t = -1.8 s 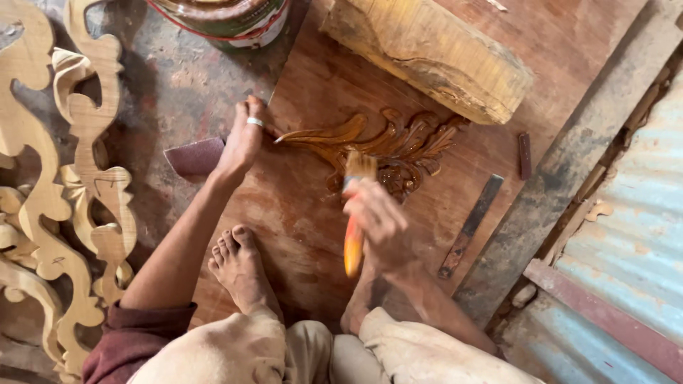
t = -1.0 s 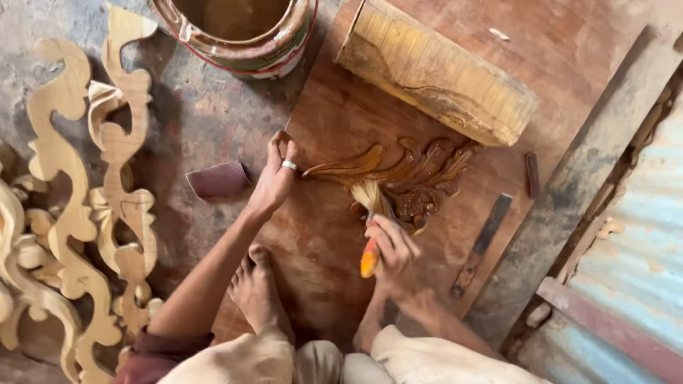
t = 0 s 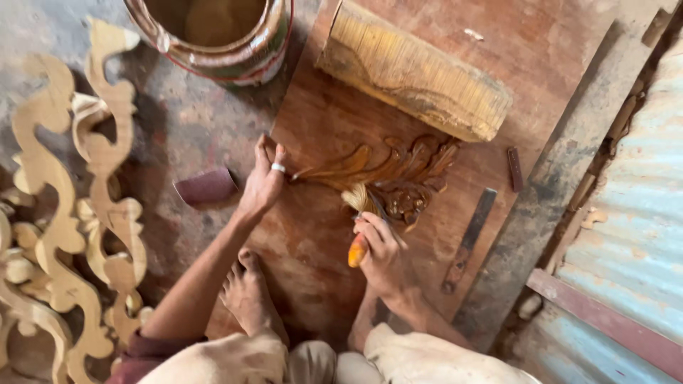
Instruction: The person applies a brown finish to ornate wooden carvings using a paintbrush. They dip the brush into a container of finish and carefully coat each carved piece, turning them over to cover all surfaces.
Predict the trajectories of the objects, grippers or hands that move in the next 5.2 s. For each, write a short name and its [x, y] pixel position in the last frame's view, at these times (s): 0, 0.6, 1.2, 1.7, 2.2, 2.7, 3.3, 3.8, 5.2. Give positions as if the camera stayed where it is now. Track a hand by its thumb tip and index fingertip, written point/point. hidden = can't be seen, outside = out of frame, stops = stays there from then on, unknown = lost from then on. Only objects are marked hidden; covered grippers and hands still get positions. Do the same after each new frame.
paintbrush with red-orange handle: [361, 222] [381, 217] [428, 208] [482, 218] [569, 235] [582, 231] [559, 217] [535, 201] hidden
glossy brown leaf carving: [390, 176] [390, 176] [380, 177] [375, 192] [404, 210] [346, 208] outside outside outside
left hand: [280, 142]/[260, 129] [279, 142]/[258, 127] [285, 201]/[290, 171] [307, 201]/[301, 198] [360, 213]/[347, 237] [218, 259]/[227, 281] outside outside [37, 278]/outside
right hand: [356, 221]/[355, 212] [379, 218]/[382, 210] [418, 207]/[423, 205] [470, 213]/[477, 210] [556, 222]/[564, 231] [571, 213]/[577, 226] [548, 207]/[545, 218] [537, 197]/[545, 204] unknown

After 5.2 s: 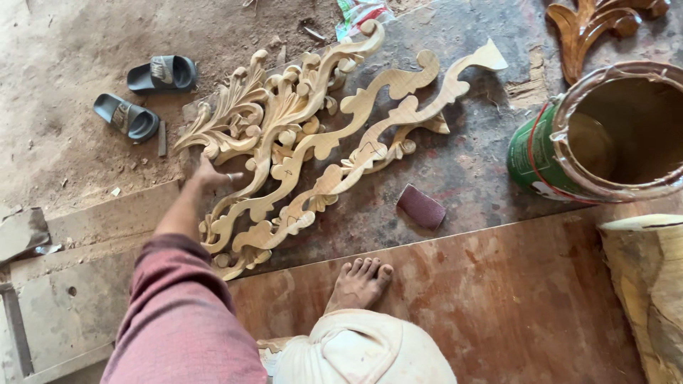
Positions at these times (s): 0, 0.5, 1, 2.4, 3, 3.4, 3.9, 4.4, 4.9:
paintbrush with red-orange handle: hidden hidden hidden [531, 190] [589, 155] outside [665, 241] outside outside
pale wooden leaf carving: [226, 115] [240, 111] [198, 97] [440, 338] [439, 341] [435, 333] [436, 328] [442, 324] [496, 268]
left hand: [244, 165]/[211, 143] [220, 116]/[227, 121] [228, 118]/[232, 116] [399, 340]/[383, 322] [403, 347]/[386, 333] [406, 346]/[391, 338] [407, 344]/[392, 341] [407, 323]/[394, 329] [475, 263]/[448, 251]

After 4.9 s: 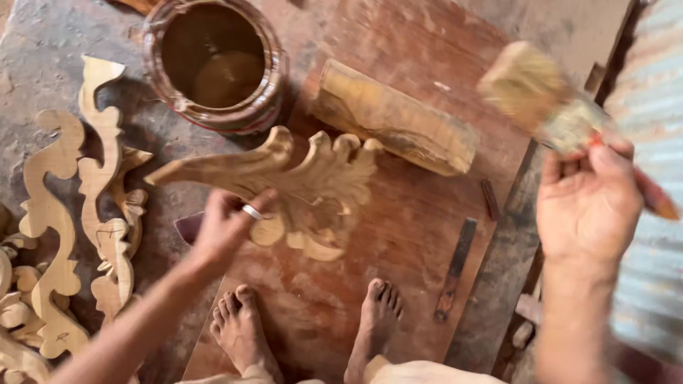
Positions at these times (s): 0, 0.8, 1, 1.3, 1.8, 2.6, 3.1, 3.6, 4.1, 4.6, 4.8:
paintbrush with red-orange handle: [576, 130] [569, 214] [555, 210] [546, 214] [544, 233] [494, 223] [518, 229] [518, 204] [511, 218] [493, 214] [539, 216]
pale wooden leaf carving: [293, 187] [418, 136] [424, 131] [425, 138] [445, 142] [453, 149] [454, 151] [457, 158] [459, 167] [439, 155] [431, 151]
left hand: [269, 206]/[254, 211] [376, 185]/[371, 191] [359, 201]/[349, 169] [372, 162]/[358, 158] [351, 191]/[360, 164] [367, 202]/[374, 170] [373, 205]/[380, 168] [373, 205]/[386, 175] [362, 202]/[375, 173] [366, 188]/[369, 167] [373, 172]/[363, 175]
right hand: [590, 158]/[604, 160] [581, 231]/[591, 231] [566, 228]/[576, 229] [557, 227]/[566, 228] [535, 223]/[552, 227] [474, 212]/[481, 213] [505, 221]/[513, 223] [509, 199]/[519, 199] [503, 209]/[509, 211] [484, 207]/[490, 206] [522, 208]/[532, 210]

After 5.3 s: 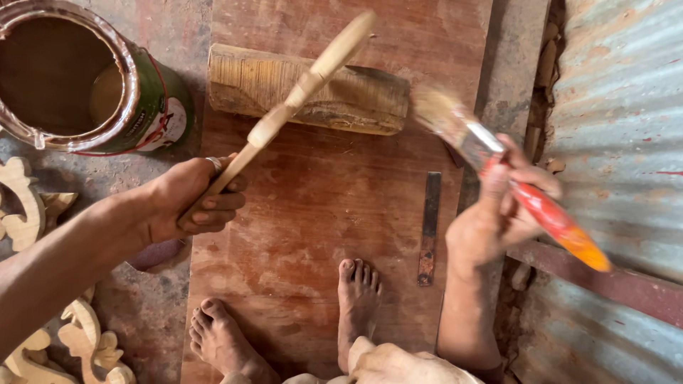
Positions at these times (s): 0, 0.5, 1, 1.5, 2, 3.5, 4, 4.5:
paintbrush with red-orange handle: [507, 176] [390, 123] [414, 129] [370, 139] [435, 169] [395, 143] [396, 140] [353, 137]
pale wooden leaf carving: [290, 107] [287, 85] [282, 86] [281, 97] [305, 151] [288, 61] [242, 51] [219, 57]
left hand: [227, 159]/[228, 184] [222, 183]/[218, 185] [217, 165]/[208, 184] [225, 183]/[224, 193] [232, 162]/[213, 182] [181, 113]/[175, 91] [177, 113]/[165, 103] [161, 128]/[155, 113]
right hand: [503, 171]/[520, 175] [372, 111]/[379, 107] [400, 125]/[412, 123] [356, 128]/[366, 124] [419, 152]/[436, 150] [381, 137]/[391, 130] [378, 134]/[387, 131] [336, 134]/[345, 130]

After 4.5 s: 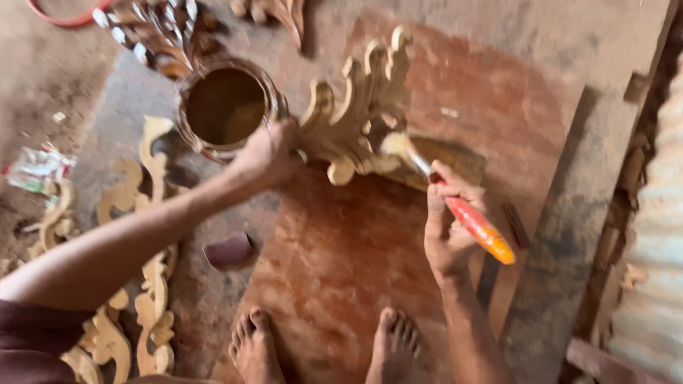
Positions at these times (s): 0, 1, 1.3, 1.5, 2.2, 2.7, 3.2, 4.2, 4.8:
paintbrush with red-orange handle: [448, 196] [403, 194] [414, 184] [479, 214] [536, 267] [518, 280] [479, 244] [509, 244] [475, 233]
pale wooden leaf carving: [354, 115] [360, 115] [351, 110] [375, 110] [386, 158] [399, 167] [392, 168] [381, 170] [383, 174]
left hand: [298, 156]/[296, 145] [311, 152]/[295, 143] [308, 151]/[303, 142] [306, 161]/[319, 137] [319, 190]/[307, 159] [312, 157]/[312, 143] [305, 172]/[305, 159] [298, 177]/[299, 160] [294, 188]/[296, 167]
right hand: [433, 190]/[443, 189] [396, 177]/[402, 173] [405, 173]/[411, 168] [456, 198]/[470, 192] [528, 254]/[544, 264] [509, 271]/[525, 278] [458, 226]/[468, 225] [492, 230]/[505, 232] [452, 221]/[462, 223]

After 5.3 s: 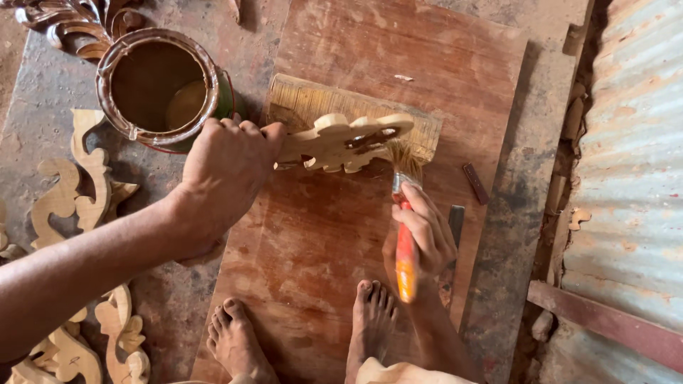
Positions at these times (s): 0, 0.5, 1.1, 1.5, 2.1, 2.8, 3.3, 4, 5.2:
paintbrush with red-orange handle: [404, 219] [416, 211] [438, 212] [465, 229] [462, 232] [443, 221] [445, 237] [437, 209] [481, 208]
pale wooden leaf carving: [344, 142] [340, 149] [325, 147] [326, 115] [334, 108] [365, 136] [365, 136] [360, 131] [346, 113]
left hand: [250, 164]/[251, 142] [255, 162]/[254, 147] [254, 182]/[245, 144] [261, 165]/[247, 128] [237, 145]/[235, 128] [265, 166]/[261, 146] [254, 174]/[261, 138] [269, 171]/[263, 148] [289, 166]/[281, 179]
right hand: [400, 205]/[400, 210] [398, 198]/[405, 198] [420, 203]/[431, 199] [455, 217]/[468, 220] [449, 226]/[463, 226] [418, 209]/[432, 209] [421, 224]/[433, 225] [414, 196]/[426, 194] [472, 201]/[483, 202]

